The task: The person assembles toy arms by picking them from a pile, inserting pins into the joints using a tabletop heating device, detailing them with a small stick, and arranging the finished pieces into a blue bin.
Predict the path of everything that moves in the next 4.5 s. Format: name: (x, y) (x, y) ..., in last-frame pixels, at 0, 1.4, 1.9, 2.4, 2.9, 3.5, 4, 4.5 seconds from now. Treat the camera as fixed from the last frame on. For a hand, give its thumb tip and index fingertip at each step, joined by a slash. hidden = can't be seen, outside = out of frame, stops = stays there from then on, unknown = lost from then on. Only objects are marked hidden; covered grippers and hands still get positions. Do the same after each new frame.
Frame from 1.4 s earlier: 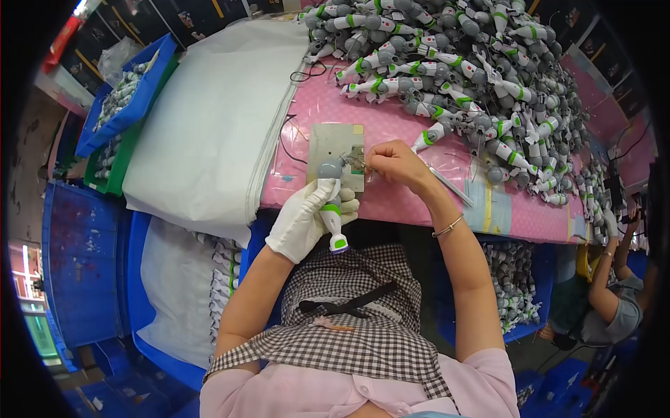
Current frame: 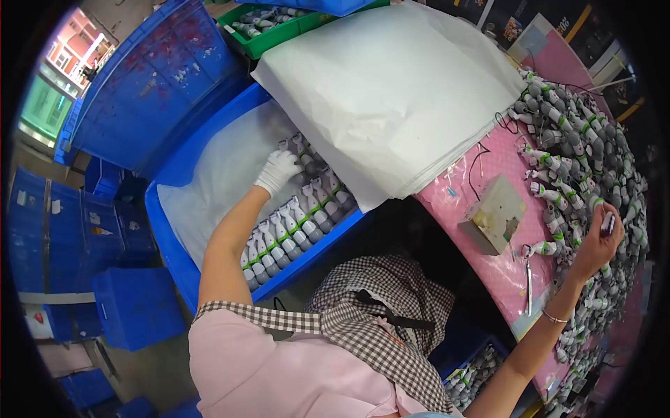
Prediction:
white and gray toy arm with green band: (604, 216) (502, 219) (466, 256) (476, 256) (478, 246) (357, 157) (254, 174) (282, 176)
left hand: (295, 170)/(300, 170) (515, 191)/(525, 201) (491, 226)/(496, 245) (505, 256)/(494, 255) (505, 241)/(498, 246) (391, 167)/(383, 148) (261, 180)/(266, 174) (285, 182)/(291, 177)
right hand: (603, 205)/(605, 203) (489, 275)/(500, 264) (553, 251)/(545, 236) (519, 244)/(518, 242) (516, 241)/(513, 240) (555, 267)/(554, 261) (545, 228)/(546, 241) (556, 236)/(554, 239)

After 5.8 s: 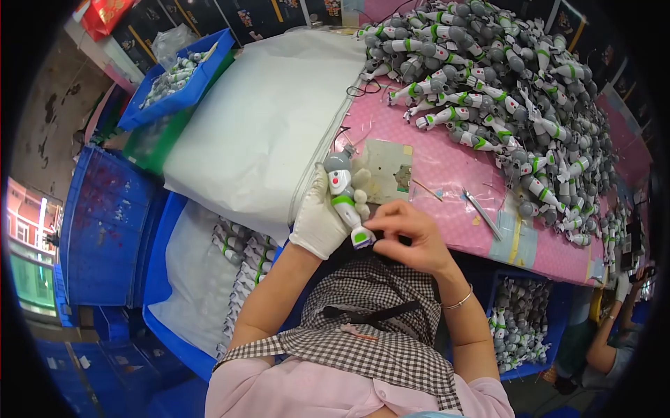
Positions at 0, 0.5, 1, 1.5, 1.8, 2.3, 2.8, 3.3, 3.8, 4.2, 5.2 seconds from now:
white and gray toy arm with green band: (344, 199) (377, 240) (376, 215) (375, 215) (345, 219) (175, 311) (193, 341) (201, 343) stops
white and gray toy arm with green band: (444, 116) (444, 116) (444, 116) (444, 116) (444, 116) (434, 118) (420, 121) (399, 125) (368, 177) (363, 187) (378, 223)
left hand: (315, 167)/(354, 161) (374, 214)/(393, 227) (386, 202)/(388, 203) (377, 192)/(387, 199) (336, 197)/(355, 201) (182, 308)/(185, 304) (202, 348)/(203, 347) (215, 286)/(214, 280) (342, 153)/(352, 140) (335, 158)/(362, 153) (392, 220)/(389, 215)
right hand: (381, 246)/(370, 229) (443, 177)/(431, 170) (414, 184)/(414, 189) (414, 184)/(413, 192) (434, 145)/(427, 146) (443, 104)/(438, 91) (502, 65)/(501, 58) (443, 147)/(429, 130) (409, 220)/(398, 190) (377, 240)/(372, 223) (419, 186)/(418, 184)

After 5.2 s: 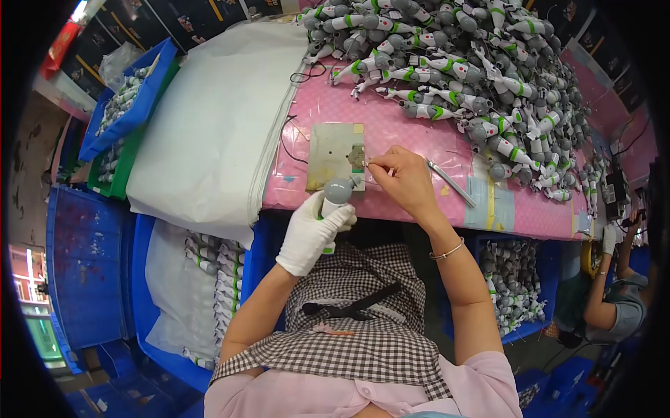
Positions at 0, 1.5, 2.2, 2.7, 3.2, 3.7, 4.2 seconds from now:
white and gray toy arm with green band: (333, 212) (265, 240) (190, 276) (181, 257) (195, 264) stops
white and gray toy arm with green band: hidden hidden hidden (463, 98) (425, 94) (317, 189) (326, 193)
small thin wooden stick: (386, 166) (386, 166) (386, 166) (386, 166) (386, 166) (386, 166) (351, 174)
left hand: (348, 206)/(346, 200) (267, 224)/(279, 236) (200, 282)/(203, 273) (182, 261)/(171, 248) (410, 128)/(407, 74) (335, 197)/(332, 174) (343, 199)/(336, 168)
right hand: (374, 164)/(373, 162) (375, 156)/(367, 134) (407, 152)/(405, 145) (481, 105)/(485, 91) (457, 111)/(458, 89) (414, 167)/(414, 156) (358, 173)/(363, 166)

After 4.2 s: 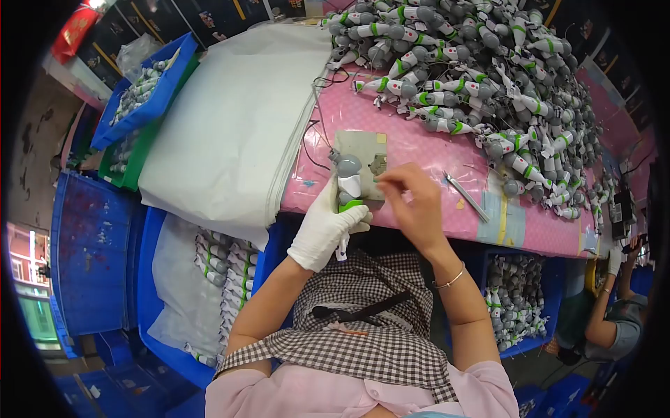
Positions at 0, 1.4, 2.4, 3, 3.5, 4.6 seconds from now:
white and gray toy arm with green band: (349, 201) (317, 184) (356, 229) (362, 237) (366, 228) (355, 214)
small thin wooden stick: (375, 184) (413, 168) hidden hidden hidden hidden
left hand: (366, 208)/(360, 177) (291, 162)/(321, 154) (330, 186)/(381, 193) (337, 198)/(385, 207) (370, 217)/(373, 220) (361, 191)/(364, 198)
right hand: (381, 183)/(387, 177) (415, 170)/(415, 166) (421, 146)/(408, 137) (425, 155)/(413, 147) (409, 157)/(400, 156) (395, 175)/(397, 174)

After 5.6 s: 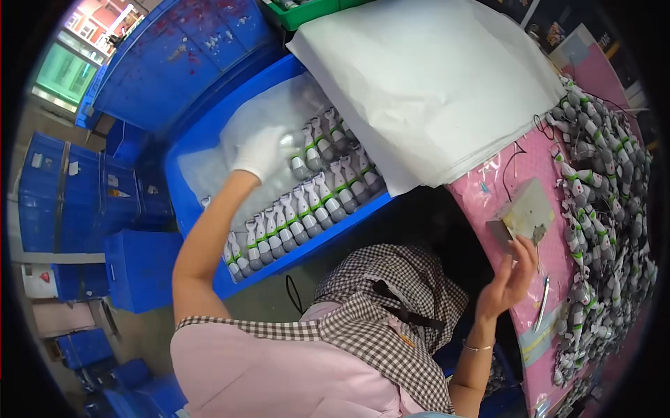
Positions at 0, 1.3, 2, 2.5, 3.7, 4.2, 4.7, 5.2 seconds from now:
white and gray toy arm with green band: (276, 144) (291, 159) stops
white and gray toy arm with green band: hidden (601, 239) (552, 223) (536, 224) (494, 290) (507, 263) (515, 255) (515, 257)
left hand: (296, 146)/(288, 133) (531, 239)/(544, 205) (555, 200)/(559, 192) (535, 188)/(549, 203) (515, 269)/(503, 290) (517, 274)/(511, 263) (534, 254)/(522, 256) (538, 250)/(527, 258)
right hand: (511, 257)/(516, 241) (586, 237)/(605, 241) (547, 282)/(548, 247) (513, 274)/(522, 265) (549, 272)/(539, 258) (543, 254)/(541, 249) (542, 251)/(539, 248) (540, 253)/(537, 255)

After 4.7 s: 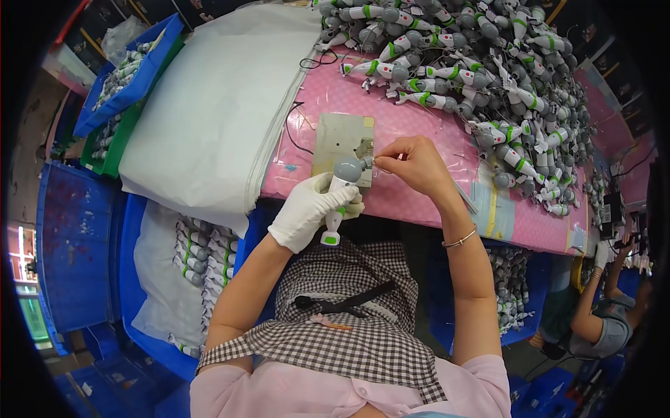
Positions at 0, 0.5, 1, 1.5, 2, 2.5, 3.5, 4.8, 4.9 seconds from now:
white and gray toy arm with green band: (338, 199) (333, 203) (327, 200) (328, 198) (308, 209) (172, 305) hidden (175, 292) (175, 292)
white and gray toy arm with green band: hidden hidden hidden hidden hidden (386, 62) (258, 169) (305, 184) (307, 182)
left hand: (351, 181)/(354, 189) (343, 178)/(357, 187) (339, 174)/(352, 182) (341, 176)/(353, 182) (315, 186)/(327, 190) (179, 308)/(176, 302) (280, 183)/(259, 147) (272, 159)/(310, 153) (277, 160)/(312, 155)
right hand: (382, 161)/(381, 159) (380, 164)/(383, 167) (380, 161)/(382, 164) (378, 161)/(380, 165) (386, 127)/(383, 131) (388, 68)/(395, 53) (297, 163)/(280, 141) (322, 245)/(314, 221) (327, 241)/(323, 216)

